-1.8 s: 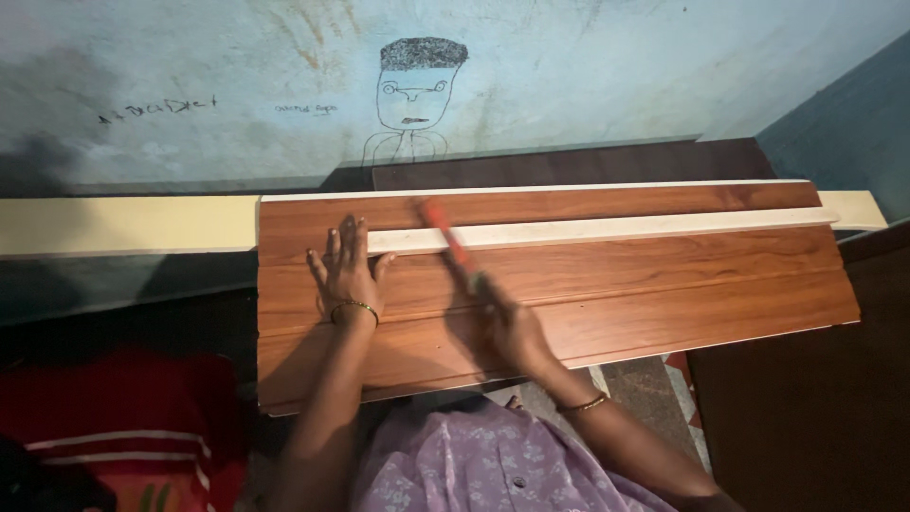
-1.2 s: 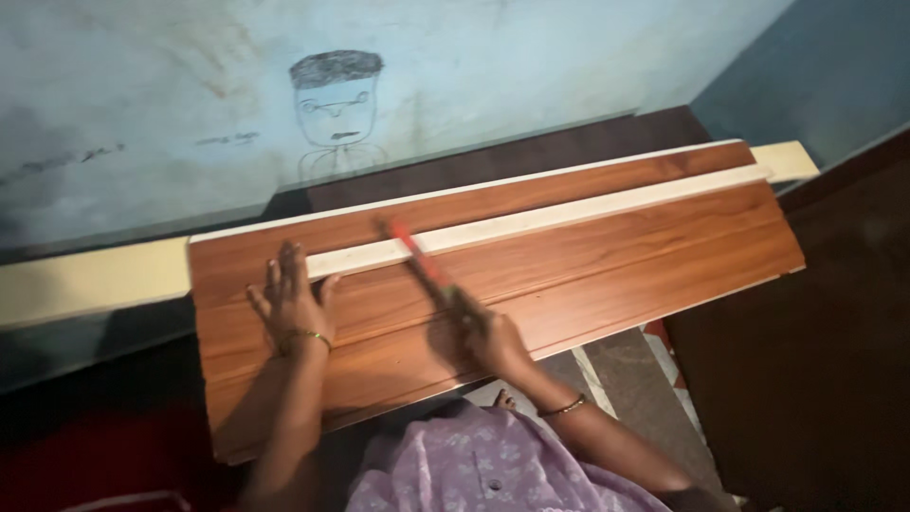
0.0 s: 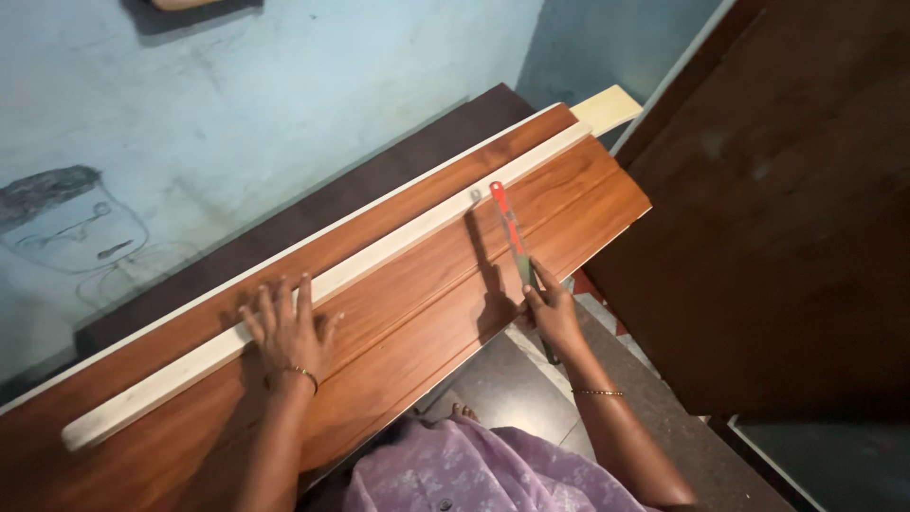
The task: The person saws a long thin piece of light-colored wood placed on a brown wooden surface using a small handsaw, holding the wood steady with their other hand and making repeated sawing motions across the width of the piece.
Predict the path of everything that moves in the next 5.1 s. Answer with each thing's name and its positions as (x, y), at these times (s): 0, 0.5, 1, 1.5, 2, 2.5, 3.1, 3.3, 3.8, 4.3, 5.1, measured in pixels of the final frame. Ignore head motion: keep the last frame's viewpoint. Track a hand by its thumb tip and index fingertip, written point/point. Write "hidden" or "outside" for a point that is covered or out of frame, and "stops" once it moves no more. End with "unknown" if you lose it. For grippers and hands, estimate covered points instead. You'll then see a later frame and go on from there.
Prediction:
red and green saw blade: (523, 267) (589, 258) (610, 224) (622, 192) (611, 167) (604, 176) (530, 218) (542, 217) (550, 218) (538, 224) (507, 231)
left hand: (337, 313)/(301, 273) (364, 278)/(343, 256) (371, 277)/(350, 246) (362, 281)/(345, 253) (357, 278)/(346, 242) stops
right hand: (525, 287)/(532, 257) (577, 278)/(593, 263) (608, 240)/(607, 228) (621, 210)/(622, 196) (618, 181)/(617, 155) (610, 195)/(609, 164) (557, 236)/(546, 214) (549, 244)/(543, 215) (556, 256)/(554, 224) (547, 247)/(552, 227) (529, 249)/(518, 229)

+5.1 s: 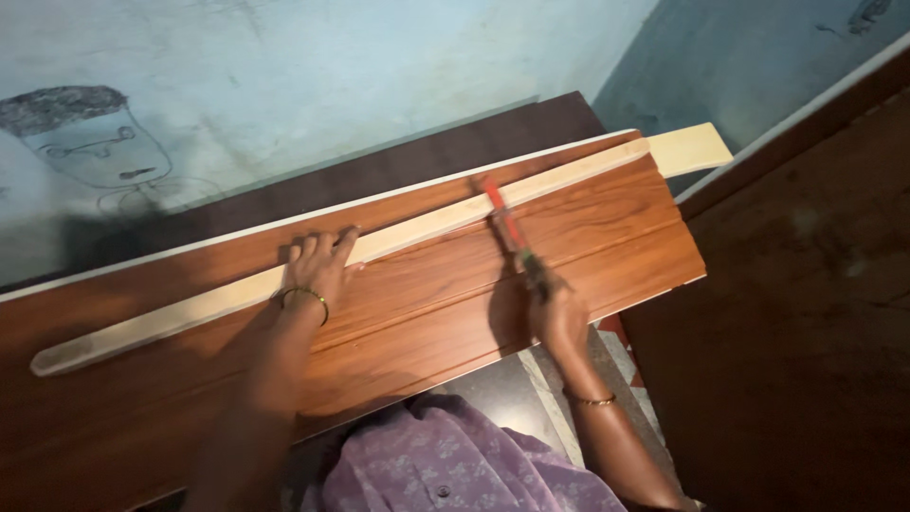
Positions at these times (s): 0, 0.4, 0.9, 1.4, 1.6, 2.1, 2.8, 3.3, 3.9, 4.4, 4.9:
red and green saw blade: (526, 256) (476, 272) (387, 318) (415, 317) (406, 320) (391, 316) (256, 351) (221, 345) (172, 316) (176, 315) (191, 316)
long thin light wood strip: (381, 243) (373, 247) (373, 250) (353, 260) (348, 263) (327, 273) (325, 274) (323, 276) (315, 276) (318, 274) (331, 266)
left hand: (361, 265)/(354, 226) (343, 285)/(323, 240) (171, 361)/(98, 352) (95, 390)/(16, 377) (90, 377)/(35, 357) (83, 377)/(31, 357) (86, 375)/(29, 358) (87, 374)/(35, 356) (87, 373)/(41, 350) (86, 374)/(44, 347) (91, 376)/(56, 346)
right hand: (544, 281)/(538, 256) (496, 300)/(491, 276) (418, 341)/(410, 314) (424, 357)/(428, 320) (415, 359)/(426, 324) (399, 342)/(404, 314) (277, 377)/(270, 354) (240, 375)/(235, 339) (213, 313)/(191, 310) (215, 316)/(195, 306) (225, 310)/(199, 301)

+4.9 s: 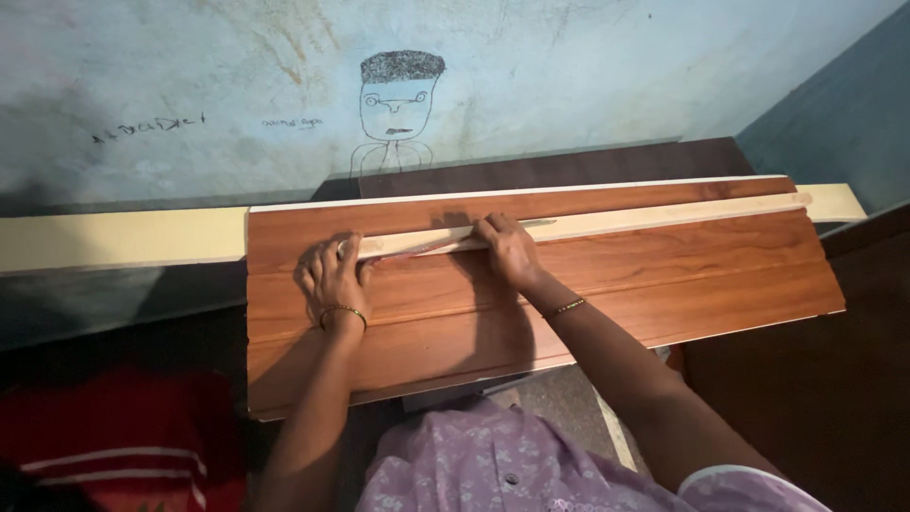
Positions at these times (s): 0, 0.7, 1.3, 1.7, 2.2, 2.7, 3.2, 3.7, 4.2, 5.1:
red and green saw blade: (464, 238) (545, 275) (593, 230) (598, 244) (672, 230) (706, 247) (707, 247) (732, 247) (774, 243) (813, 238)
left hand: (371, 267)/(357, 237) (378, 265)/(353, 232) (527, 272)/(506, 228) (523, 270)/(504, 229) (572, 262)/(548, 223) (583, 263)/(564, 222) (583, 262)/(563, 222) (579, 262)/(559, 223) (577, 259)/(559, 220) (591, 257)/(573, 217)
right hand: (489, 239)/(475, 227) (569, 280)/(560, 263) (602, 227)/(589, 220) (612, 246)/(597, 234) (684, 243)/(684, 228) (709, 263)/(710, 236) (718, 264)/(711, 237) (735, 264)/(740, 236) (774, 257)/(782, 231) (814, 251)/(820, 229)

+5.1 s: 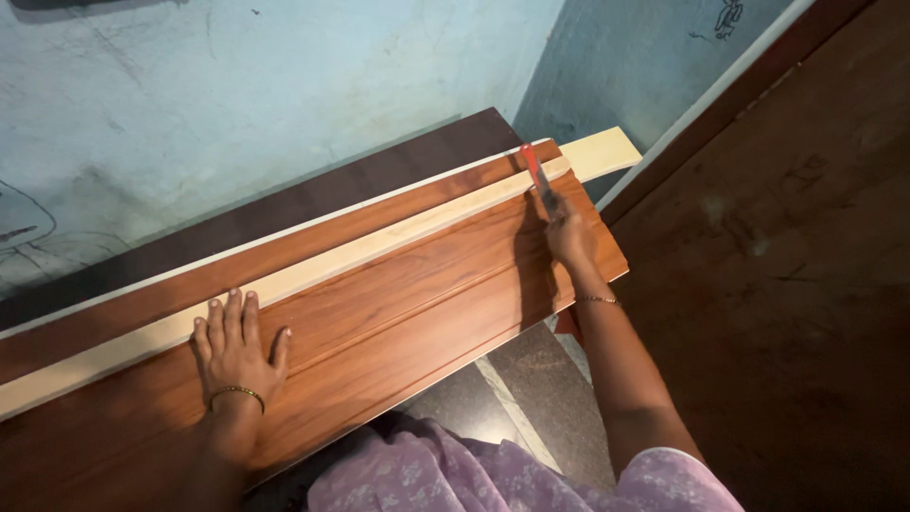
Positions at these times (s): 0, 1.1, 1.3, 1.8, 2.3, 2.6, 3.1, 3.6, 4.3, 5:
red and green saw blade: (552, 205) (579, 205) (585, 205) (574, 211) (574, 210) (533, 229) (482, 251) (466, 264) (534, 258) (584, 219)
right hand: (556, 219)/(556, 193) (581, 215)/(582, 187) (579, 221)/(589, 189) (574, 223)/(577, 198) (577, 222)/(577, 196) (542, 243)/(540, 215) (491, 266)/(487, 240) (472, 275)/(469, 255) (526, 265)/(529, 243) (588, 234)/(587, 203)

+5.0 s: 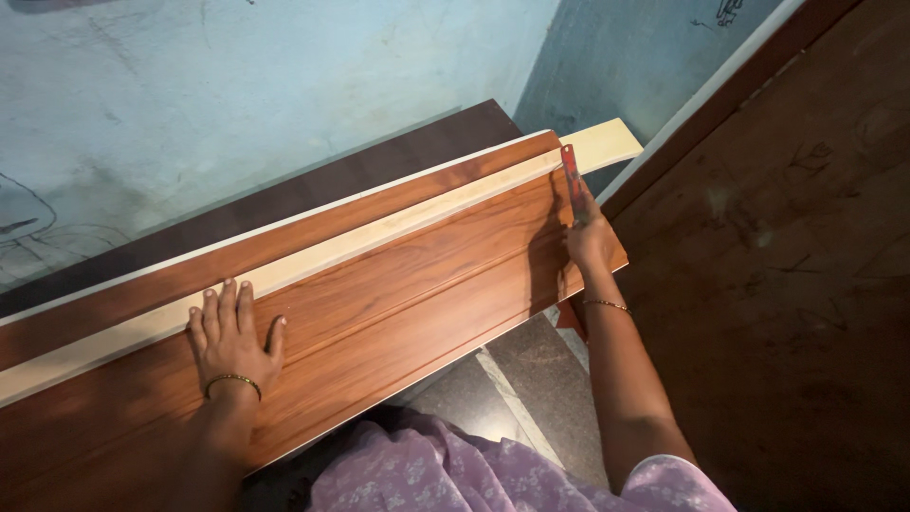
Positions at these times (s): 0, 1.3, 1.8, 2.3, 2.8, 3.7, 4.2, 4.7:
red and green saw blade: (580, 210) (468, 276) (480, 259) (511, 223) (574, 214) (541, 232) (473, 255) (401, 284)
right hand: (585, 226)/(583, 194) (464, 280)/(464, 248) (473, 280)/(478, 238) (510, 263)/(514, 238) (568, 232)/(581, 205) (545, 255)/(546, 226) (487, 278)/(481, 247) (432, 315)/(421, 284)

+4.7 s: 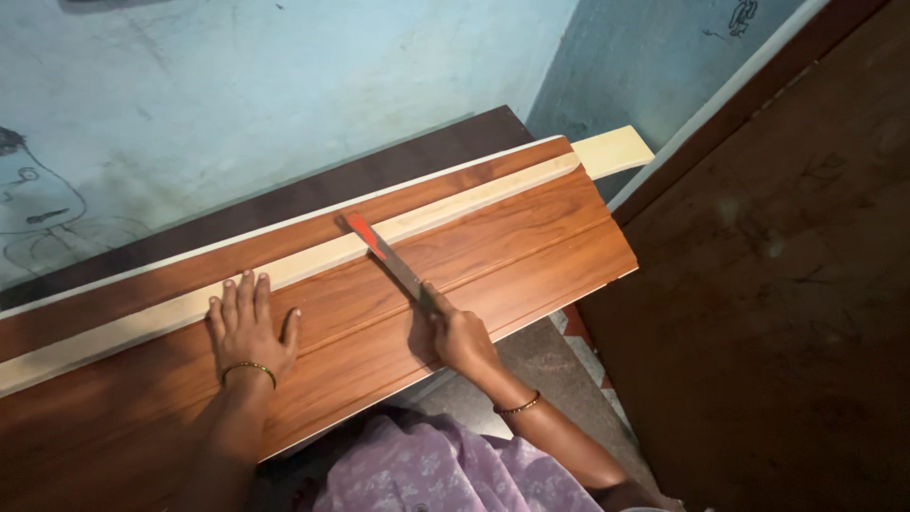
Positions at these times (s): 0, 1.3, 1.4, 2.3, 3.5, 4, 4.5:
red and green saw blade: (412, 284) (556, 228) (536, 235) (597, 219) (599, 211) (579, 216) (511, 245)
right hand: (441, 316)/(432, 286) (561, 251)/(561, 224) (547, 255)/(546, 229) (598, 233)/(601, 204) (603, 236)/(606, 206) (590, 241)/(589, 214) (524, 270)/(522, 241)

